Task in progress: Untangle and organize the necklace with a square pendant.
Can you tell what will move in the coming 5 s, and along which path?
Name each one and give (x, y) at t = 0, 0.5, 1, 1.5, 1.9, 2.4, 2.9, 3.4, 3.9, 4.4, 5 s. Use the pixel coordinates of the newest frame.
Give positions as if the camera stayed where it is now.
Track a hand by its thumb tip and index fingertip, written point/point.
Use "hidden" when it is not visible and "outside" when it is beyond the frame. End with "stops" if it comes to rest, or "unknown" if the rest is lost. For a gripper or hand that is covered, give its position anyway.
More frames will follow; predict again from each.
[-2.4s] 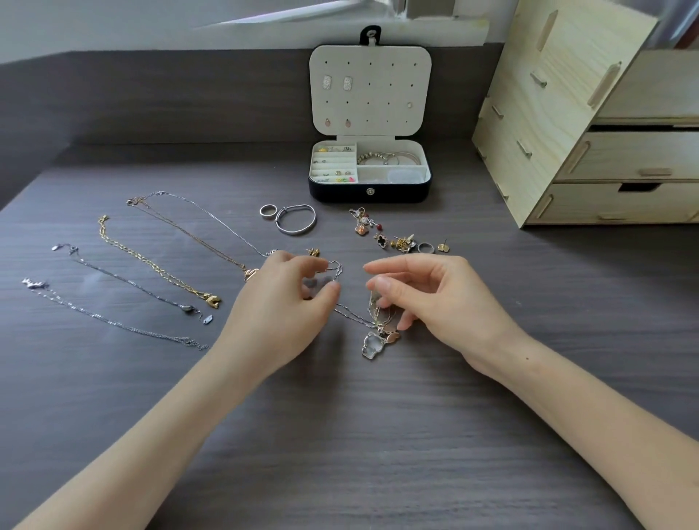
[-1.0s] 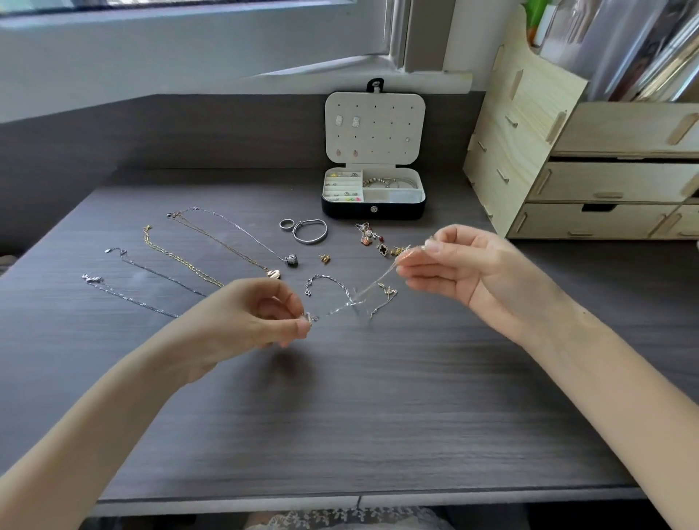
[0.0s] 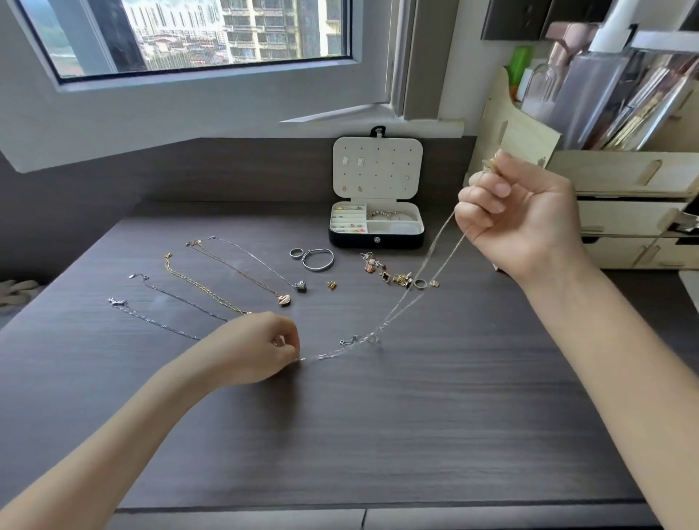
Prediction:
tangled silver and pale gold pendant necklaces: (371, 334) (367, 341) (357, 354) (332, 333) (359, 295) (349, 347) (339, 357) (346, 352) (342, 336) (376, 323) (369, 332)
left hand: (294, 342)/(299, 354) (276, 344)/(276, 360) (311, 273)/(319, 276) (253, 235)/(258, 238) (245, 214)/(247, 215) (296, 327)/(298, 347) (311, 331)/(315, 341) (376, 332)/(369, 337) (350, 317)/(352, 322) (380, 329)/(376, 324) (366, 320)/(367, 329)
right hand: (489, 156)/(511, 177) (440, 267)/(463, 263) (376, 332)/(364, 316) (384, 331)/(384, 336) (409, 309)/(410, 318) (393, 312)/(386, 307) (364, 326)/(369, 330) (374, 313)/(376, 321) (376, 327)/(375, 334) (376, 316)/(374, 323) (374, 320)/(378, 328)

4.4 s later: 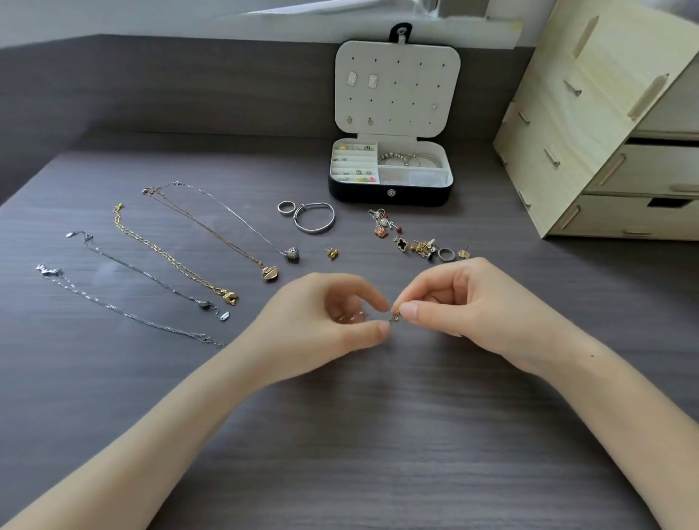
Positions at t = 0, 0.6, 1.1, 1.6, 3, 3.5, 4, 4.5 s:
tangled silver and pale gold pendant necklaces: (393, 318) (383, 327) (398, 313) (397, 309) (382, 327) (383, 317) (377, 306) (389, 309)
left hand: (398, 328)/(392, 318) (377, 309)/(379, 322) (399, 328)/(399, 321) (389, 308)/(387, 319) (375, 282)/(368, 292) (364, 277)/(357, 285) (358, 278)/(355, 289) (367, 275)/(362, 285)
right hand: (393, 308)/(390, 319) (391, 313)/(395, 325) (394, 290)/(394, 308) (401, 292)/(413, 314) (396, 312)/(387, 302) (381, 331)/(402, 348) (409, 296)/(435, 338) (410, 286)/(464, 322)

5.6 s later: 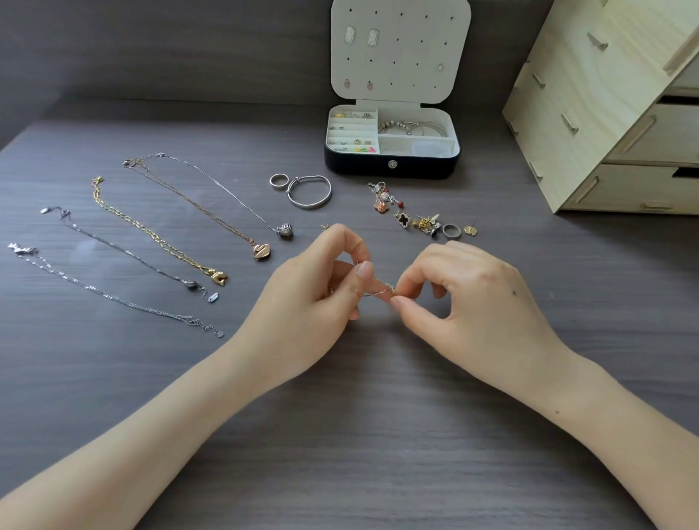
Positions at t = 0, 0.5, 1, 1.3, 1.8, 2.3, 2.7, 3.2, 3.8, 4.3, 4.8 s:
tangled silver and pale gold pendant necklaces: (387, 291) (398, 293) (405, 308) (401, 309) (390, 313) (394, 303) (401, 299) (404, 308) (392, 300) (380, 300) (391, 288)
left hand: (375, 264)/(367, 273) (365, 254)/(357, 266) (400, 304)/(361, 286) (398, 308)/(357, 281) (377, 309)/(357, 285) (388, 314)/(387, 295) (398, 307)/(394, 309) (394, 321)/(410, 318) (393, 303)/(401, 307) (373, 285)/(386, 294) (364, 262)/(363, 280)
right hand: (393, 293)/(401, 298) (403, 290)/(410, 298) (409, 300)/(410, 301) (390, 307)/(402, 297) (407, 310)/(390, 302) (414, 296)/(396, 287) (418, 280)/(401, 273) (399, 272)/(396, 265) (397, 265)/(379, 257) (377, 306)/(393, 282) (396, 287)/(388, 289)

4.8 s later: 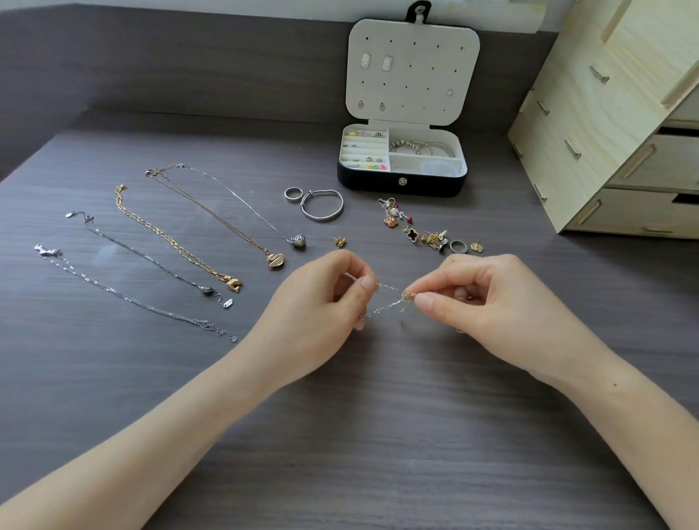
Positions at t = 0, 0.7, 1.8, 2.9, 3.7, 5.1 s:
tangled silver and pale gold pendant necklaces: (401, 299) (409, 303) (404, 300) (394, 321) stops
left hand: (375, 274)/(374, 292) (404, 316)/(405, 308) (393, 308)/(393, 311) (407, 305)/(404, 313) (396, 288)/(392, 306) (403, 302)/(396, 314)
right hand: (406, 299)/(398, 300) (417, 284)/(401, 297) (415, 307)/(413, 316) (396, 295)/(397, 313) (395, 283)/(392, 296) (403, 290)/(404, 297)

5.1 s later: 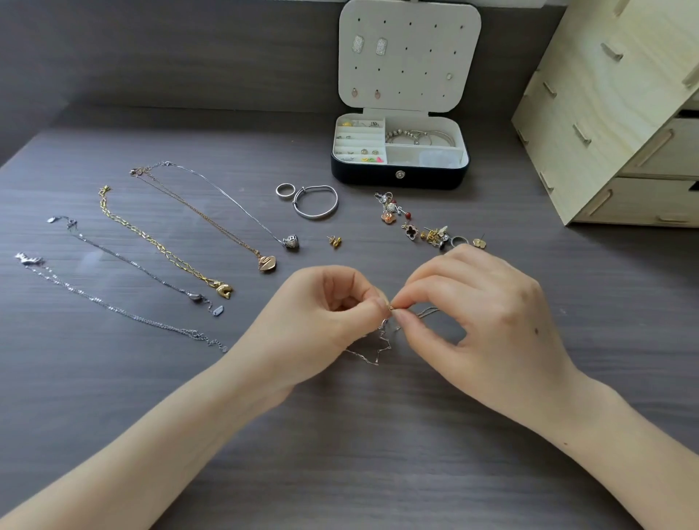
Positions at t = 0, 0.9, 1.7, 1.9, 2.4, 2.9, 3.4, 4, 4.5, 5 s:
tangled silver and pale gold pendant necklaces: (388, 326) (393, 328) (401, 313) (401, 317) (403, 316) (412, 312) (409, 319) (404, 329) (406, 326) (395, 322)
left hand: (401, 308)/(393, 322) (391, 326)/(387, 316) (391, 320)/(374, 295) (397, 322)/(394, 289) (397, 316)/(405, 310) (390, 333)/(380, 328) (367, 316)/(362, 311) (411, 322)/(415, 320) (414, 311)/(431, 332) (404, 306)/(417, 319)
right hand: (400, 295)/(402, 302) (404, 320)/(407, 332) (426, 322)/(431, 330) (433, 316)/(427, 313) (399, 306)/(403, 319) (416, 298)/(410, 305) (419, 291)/(407, 300) (403, 287)/(399, 302) (418, 281)/(392, 298) (389, 300)/(389, 303)

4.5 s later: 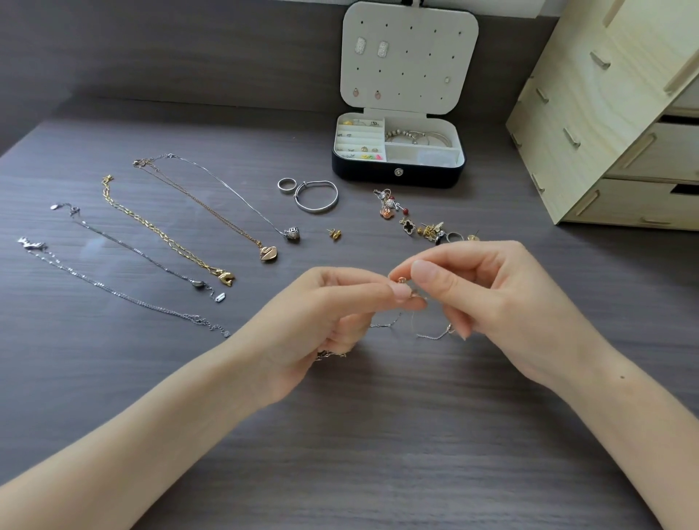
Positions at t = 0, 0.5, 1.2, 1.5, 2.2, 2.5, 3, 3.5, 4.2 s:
tangled silver and pale gold pendant necklaces: (404, 309) (394, 306) (400, 306) (401, 308) (397, 307) (403, 306) (396, 310) (397, 316) (391, 317)
left hand: (412, 295)/(428, 315) (403, 290)/(414, 304) (391, 290)/(399, 303) (409, 308)/(406, 310) (407, 297)/(407, 302) (409, 291)/(402, 302) (394, 279)/(400, 280) (400, 291)/(404, 308) (397, 301)/(400, 317)
right hand: (417, 266)/(391, 283) (388, 284)/(388, 288) (394, 293)/(410, 310) (413, 295)/(411, 304) (426, 292)/(403, 293) (410, 285)/(411, 292) stops

